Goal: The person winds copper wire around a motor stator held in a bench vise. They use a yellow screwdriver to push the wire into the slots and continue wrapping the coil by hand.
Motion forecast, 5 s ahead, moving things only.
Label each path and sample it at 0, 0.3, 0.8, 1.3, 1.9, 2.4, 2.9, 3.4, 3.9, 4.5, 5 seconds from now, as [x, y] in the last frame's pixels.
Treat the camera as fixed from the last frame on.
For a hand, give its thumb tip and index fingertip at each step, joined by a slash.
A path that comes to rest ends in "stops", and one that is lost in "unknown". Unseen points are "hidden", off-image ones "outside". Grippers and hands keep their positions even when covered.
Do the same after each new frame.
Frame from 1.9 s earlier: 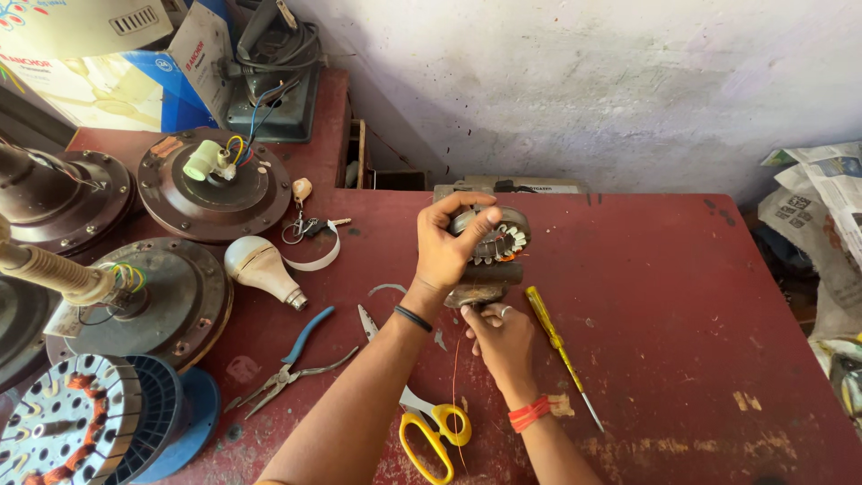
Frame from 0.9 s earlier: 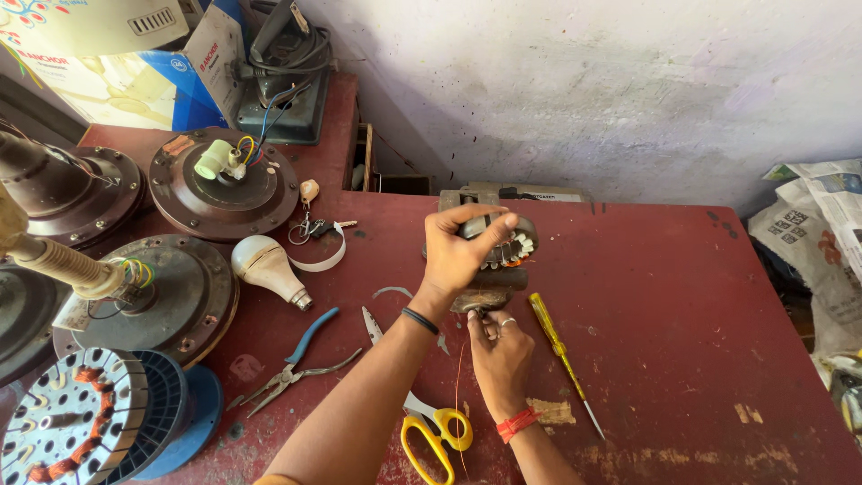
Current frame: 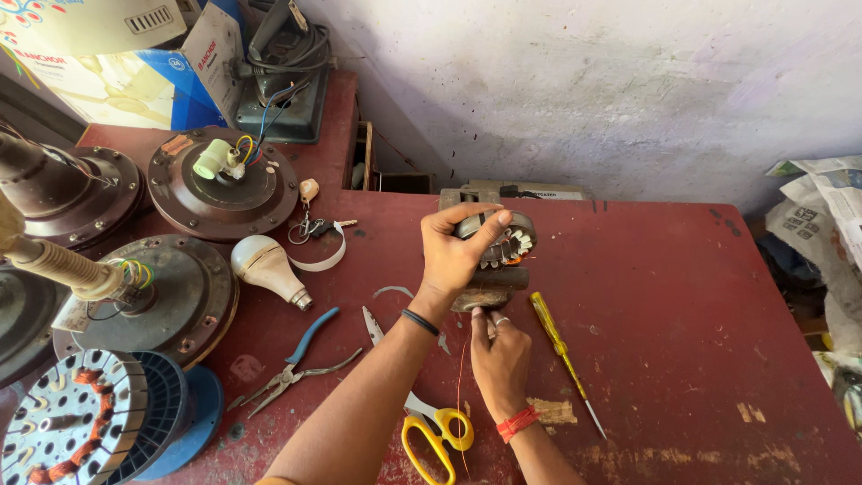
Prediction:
yellow screwdriver: [562, 352] [562, 352] [562, 352] [562, 352] [562, 352] [562, 352] [555, 339] [554, 289] [540, 291] [600, 316] [549, 302]
right hand: [474, 312]/[479, 325] [472, 315]/[479, 318] [474, 310]/[479, 321] [479, 309]/[480, 323] [471, 313]/[478, 328] [507, 317]/[515, 311] [551, 313]/[556, 309] [559, 289]/[570, 282] [541, 292]/[554, 285] [614, 305]/[615, 307] [481, 321]/[489, 322]

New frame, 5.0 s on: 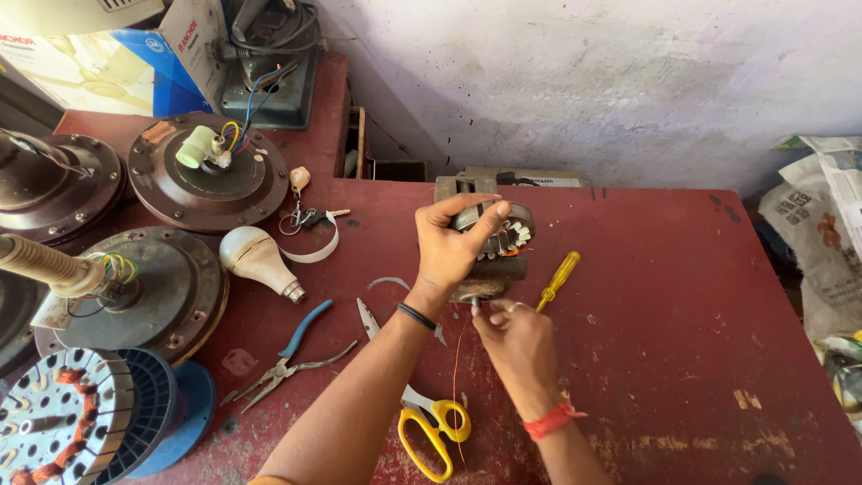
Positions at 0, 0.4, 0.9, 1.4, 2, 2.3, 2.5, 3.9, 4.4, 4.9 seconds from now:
yellow screwdriver: [551, 291] [551, 291] [551, 291] [511, 282] [473, 278] [451, 301] [526, 272] [474, 308] [550, 289] [565, 279]
right hand: [479, 312]/[487, 313] [469, 300]/[477, 311] [541, 276]/[573, 265] [508, 291]/[516, 269] [468, 294]/[472, 271] [453, 311]/[453, 298] [520, 275]/[528, 266] [475, 308]/[476, 294] [535, 285]/[541, 278] [569, 268]/[571, 269]

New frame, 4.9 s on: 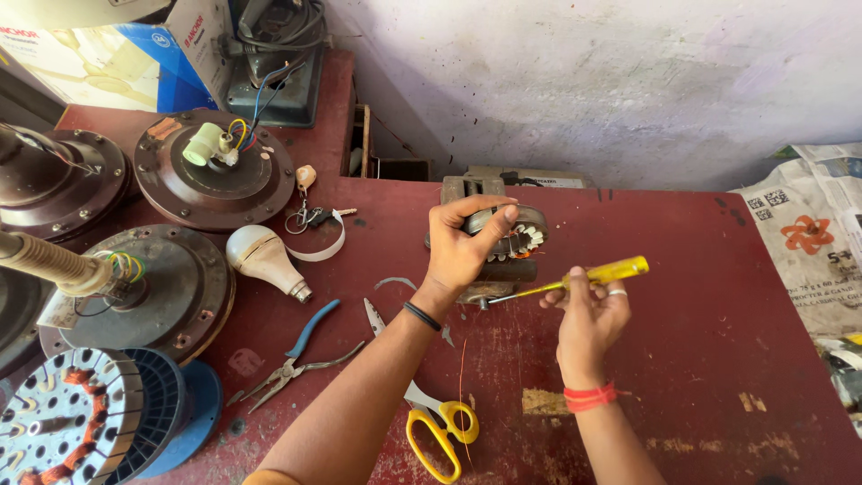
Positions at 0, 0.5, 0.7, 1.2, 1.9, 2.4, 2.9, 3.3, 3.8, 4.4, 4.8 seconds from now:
yellow screwdriver: [574, 282] [571, 279] [573, 278] [577, 287] [572, 291] [572, 291] [569, 297] [582, 301] [626, 311] [589, 328] [597, 330]
thin copper wire: [461, 380] [461, 380] [461, 380] [461, 380] [461, 380] [461, 380] [461, 380] [461, 380] [461, 380] [489, 377] [509, 375]
left hand: [513, 211]/[514, 205] [512, 215]/[513, 205] [513, 213]/[515, 207] [522, 219]/[521, 207] [525, 215]/[525, 210] [519, 212]/[518, 207] [484, 232]/[490, 201] [479, 250]/[479, 221] [479, 265]/[457, 230] [512, 443]/[511, 437] [474, 480]/[478, 467]
right hand: [577, 270]/[579, 271] [575, 271]/[579, 268] [576, 268]/[560, 270] [581, 274]/[574, 279] [595, 193]/[594, 230] [611, 200]/[604, 238] [567, 291]/[567, 278] [594, 309]/[592, 290] [647, 323]/[657, 304] [607, 342]/[614, 335] [514, 321]/[508, 313]

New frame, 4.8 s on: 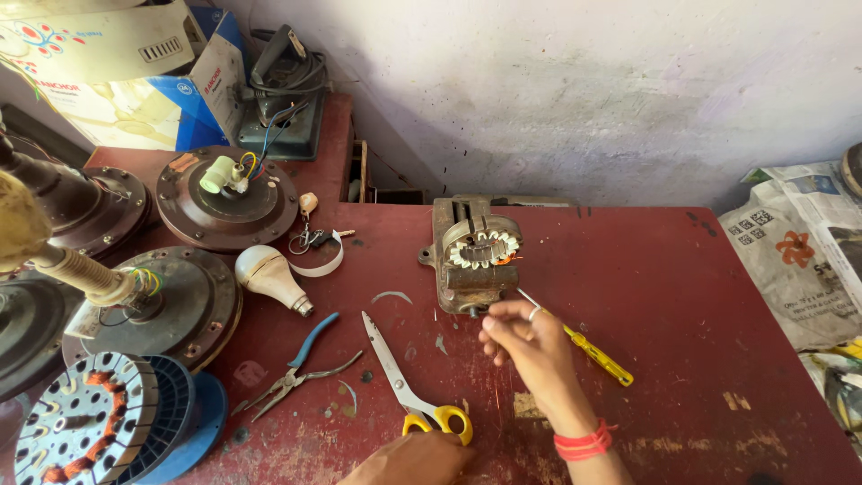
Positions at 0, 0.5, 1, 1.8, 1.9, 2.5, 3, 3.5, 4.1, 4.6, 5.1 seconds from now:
thin copper wire: [496, 377] [505, 371] [515, 364] [497, 369] [482, 364] [491, 330] [482, 326] [473, 329] [457, 328] [461, 334] [460, 342]
ring-shaped motor stator: [481, 244] [481, 244] [481, 244] [481, 244] [481, 244] [485, 230] [477, 227] [477, 236] [470, 239] [475, 246] [477, 247]
left hand: [463, 474]/[468, 464] [482, 371]/[500, 351] [475, 305]/[476, 294] [429, 269]/[428, 241] [435, 262]/[439, 232] [444, 259]/[473, 222] [435, 256]/[464, 218] [447, 265]/[468, 222] [470, 279]/[471, 232] [470, 265]/[470, 229] [487, 254]/[477, 229]
right hand: [495, 323]/[490, 317] [489, 417]/[479, 400] [510, 284]/[506, 280] [508, 292]/[507, 293] [498, 299]/[495, 301] [510, 301]/[503, 296] [502, 290]/[490, 295] [491, 259]/[484, 274] [473, 274]/[475, 294] [474, 280]/[479, 281] [470, 281]/[475, 277]

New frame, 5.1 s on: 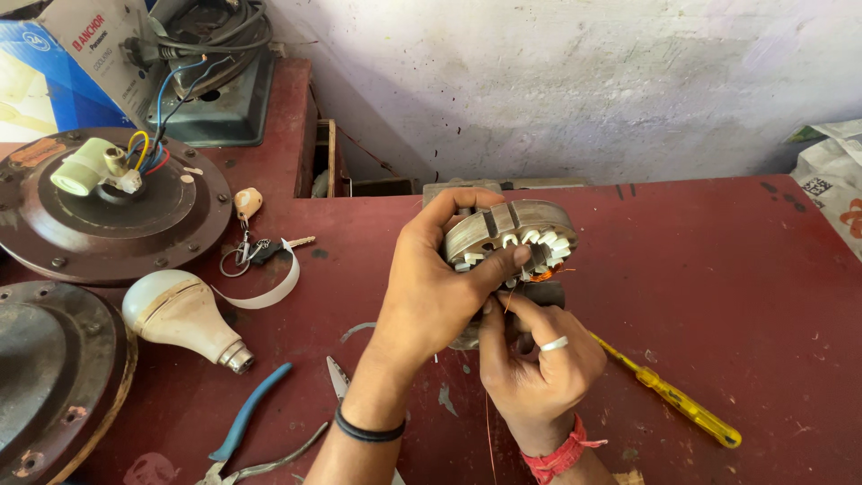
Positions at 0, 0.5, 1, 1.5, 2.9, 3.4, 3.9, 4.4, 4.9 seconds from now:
thin copper wire: [489, 411] [499, 408] [486, 396] [491, 397] [491, 409] [498, 412] [501, 411] [499, 411] [482, 442]
left hand: [529, 255]/[506, 211] [453, 290]/[487, 214] [408, 198]/[503, 227] [422, 204]/[494, 231] [433, 278]/[469, 251] [500, 317]/[501, 248] [488, 302]/[481, 257] [456, 299]/[477, 238] [493, 306]/[496, 247]
right hand: [495, 300]/[506, 294] [503, 289]/[516, 289] [517, 287]/[516, 307] [510, 285]/[512, 307] [498, 304]/[501, 288] [508, 301]/[517, 290] [517, 305]/[522, 299] [511, 307]/[515, 305] [497, 344]/[499, 342]

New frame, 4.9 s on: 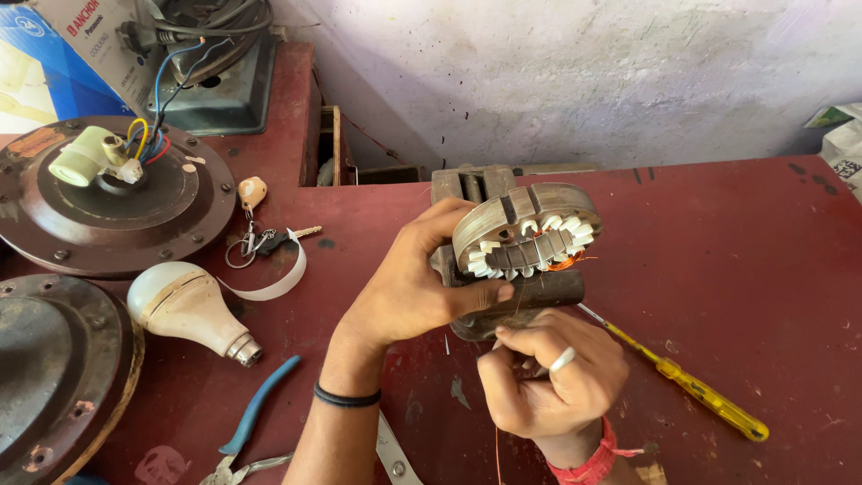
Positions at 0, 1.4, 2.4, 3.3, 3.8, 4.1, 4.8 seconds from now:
thin copper wire: [497, 438] [512, 409] [526, 324] [512, 415] [509, 415] [526, 417] [513, 448]
left hand: [507, 297]/[509, 236] [513, 297]/[510, 235] [502, 294]/[508, 240] [483, 293]/[493, 249] [499, 288]/[493, 244] [500, 284]/[503, 232] [502, 285]/[501, 234]
right hand: [511, 336]/[513, 334] [536, 306]/[543, 306] [521, 341]/[532, 340] [498, 314]/[516, 276] [494, 314]/[519, 281] [533, 309]/[548, 290] [504, 330]/[507, 327]

